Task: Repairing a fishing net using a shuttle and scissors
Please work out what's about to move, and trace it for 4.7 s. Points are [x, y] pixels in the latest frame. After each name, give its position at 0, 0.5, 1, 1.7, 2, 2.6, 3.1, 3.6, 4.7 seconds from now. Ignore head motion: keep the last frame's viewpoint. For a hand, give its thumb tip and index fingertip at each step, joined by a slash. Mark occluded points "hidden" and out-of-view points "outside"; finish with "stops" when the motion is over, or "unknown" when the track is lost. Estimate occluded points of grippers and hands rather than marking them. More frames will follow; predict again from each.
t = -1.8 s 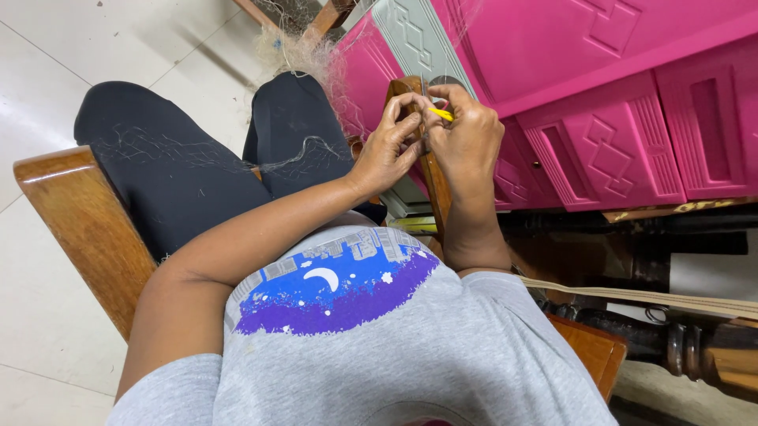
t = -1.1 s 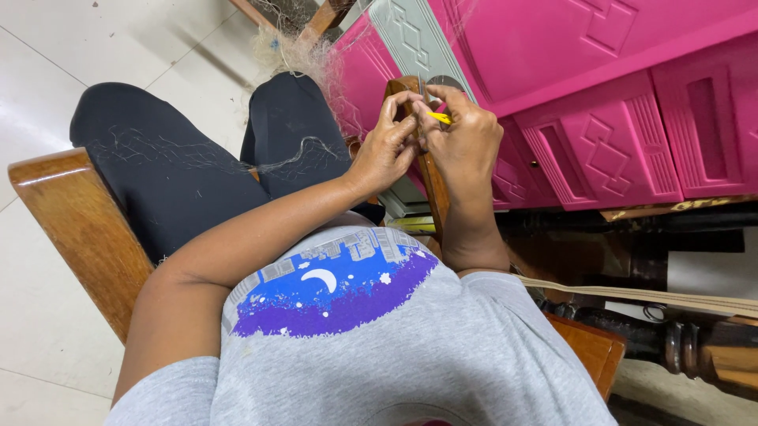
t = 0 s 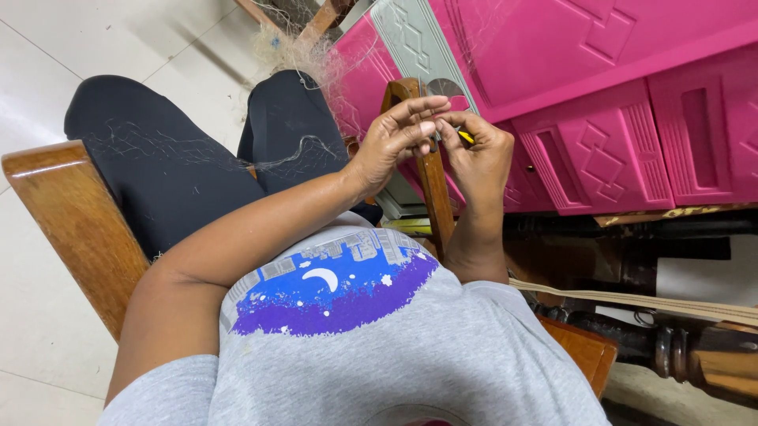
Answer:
yellow netting shuttle: [465, 137] [476, 141] [472, 136] [457, 117] [447, 111] [439, 113] [448, 109] [443, 5] outside
translucent fishing net: [304, 142] [304, 141] [309, 139] [332, 141] [352, 142] [356, 156] [347, 153] [479, 121] [458, 17]
left hand: [434, 123]/[442, 98] [448, 149]/[456, 115] [437, 134]/[449, 122] [413, 128]/[408, 92] [406, 128]/[403, 109] [363, 102]/[387, 93] [364, 99]/[383, 103] outside outside
right hand: [438, 122]/[436, 120] [448, 128]/[446, 124] [442, 122]/[442, 120] [432, 107]/[433, 103] [423, 101]/[425, 98] [413, 102]/[416, 100] [417, 104]/[418, 92] outside outside

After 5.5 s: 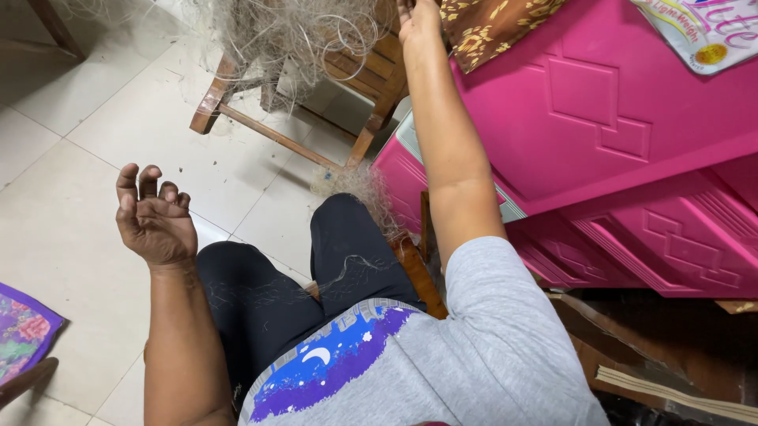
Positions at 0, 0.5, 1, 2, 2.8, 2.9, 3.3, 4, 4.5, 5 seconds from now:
black-handled metal scissors: hidden hidden hidden [457, 184] [395, 173] [407, 166] [404, 174] [413, 177] [413, 172] [423, 165]
translucent fishing net: [348, 263] [349, 274] [347, 257] [280, 249] stops
left hand: [130, 199]/[133, 171] [130, 190]/[131, 165] [199, 218]/[186, 236] [164, 263]/[161, 250] [247, 285]/[237, 262] [250, 286]/[240, 263] [248, 284]/[235, 264] [253, 282]/[227, 259] [276, 285]/[252, 260] [289, 287]/[280, 263]

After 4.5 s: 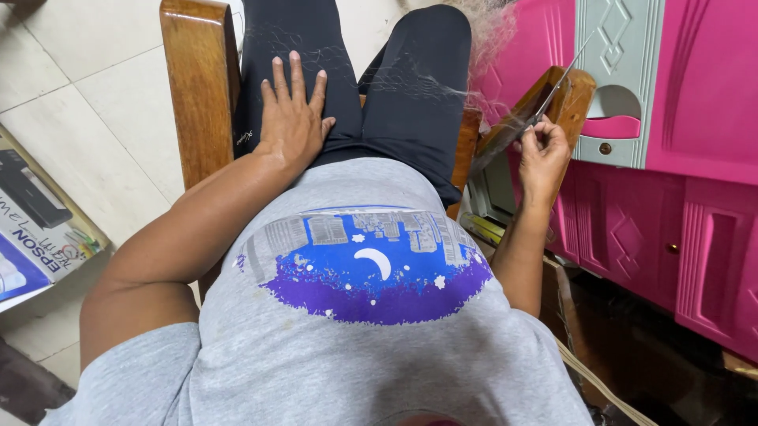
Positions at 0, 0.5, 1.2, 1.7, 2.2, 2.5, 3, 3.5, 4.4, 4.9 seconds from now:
black-handled metal scissors: [552, 95] [589, 95] [357, 39] [388, 46] [408, 45] [404, 34] [408, 34] [432, 33] stops
translucent fishing net: [409, 85] [409, 85] [351, 78] [359, 88] [364, 80] [363, 65] [376, 72] [384, 63] stops
left hand: [333, 118]/[323, 72] [345, 130]/[349, 97] [337, 128]/[352, 107] [345, 139]/[361, 118] [324, 141]/[297, 82] [324, 136]/[272, 77] [322, 42]/[339, 56] [309, 35]/[322, 28] [301, 31]/[316, 26] [299, 32]/[315, 26]
right hand: [529, 128]/[531, 130] [549, 134]/[547, 116] [356, 61]/[360, 61] [391, 73]/[396, 69] [409, 72]/[415, 67] [401, 58]/[408, 51] [405, 64]/[410, 56] [427, 66]/[433, 58] stops

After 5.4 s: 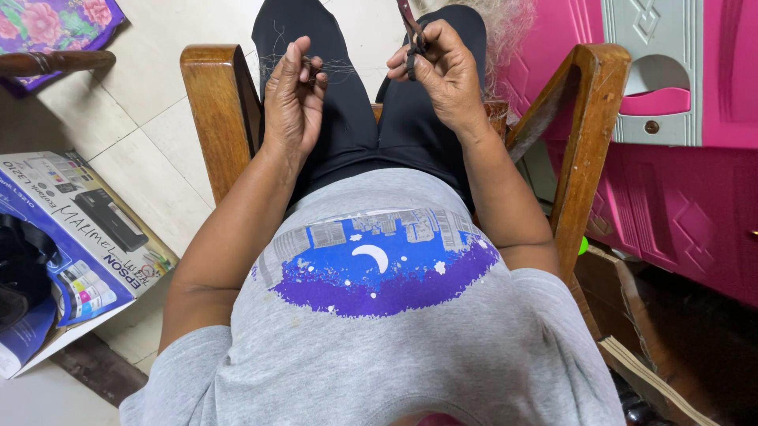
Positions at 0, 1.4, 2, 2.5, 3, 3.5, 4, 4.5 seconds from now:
black-handled metal scissors: [411, 26] [363, 2] [384, 3] [402, 37] outside outside outside outside
translucent fishing net: [348, 69] [328, 49] [402, 68] [347, 44] [430, 40] [454, 42] [461, 55] outside
left hand: [293, 51]/[307, 41] [383, 82]/[369, 41] [384, 44]/[403, 49] [367, 33]/[405, 27] [366, 25]/[407, 22] [381, 38]/[405, 9] [409, 90]/[390, 88] outside
right hand: [411, 56]/[419, 48] outside/[346, 9] outside/[380, 38] [413, 61]/[426, 39] outside outside outside outside

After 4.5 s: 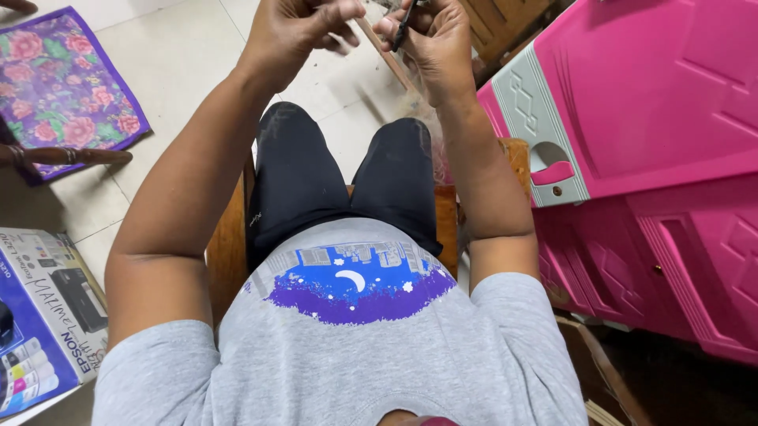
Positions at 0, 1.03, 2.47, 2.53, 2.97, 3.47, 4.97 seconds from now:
black-handled metal scissors: [405, 21] hidden hidden outside outside outside hidden
translucent fishing net: [379, 30] [400, 158] outside outside outside outside outside
left hand: [353, 9]/[357, 11] outside outside outside outside outside outside

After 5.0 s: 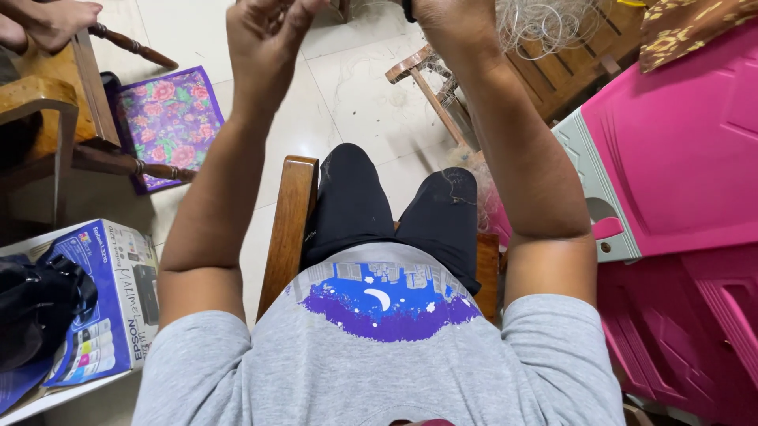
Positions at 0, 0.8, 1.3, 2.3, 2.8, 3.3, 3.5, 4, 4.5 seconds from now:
black-handled metal scissors: hidden hidden [413, 1] [417, 34] [422, 62] [418, 136] [414, 138] stops
translucent fishing net: [367, 18] [367, 6] [371, 15] [455, 124] [465, 140] [453, 89] stops
left hand: [318, 1]/outside [327, 7]/[329, 12] [339, 41]/[342, 46] [340, 59]/[341, 66] [324, 60]/[324, 65] [340, 77]/[340, 85] [347, 84]/[345, 91] [354, 91]/[353, 97] [357, 94]/[355, 101]

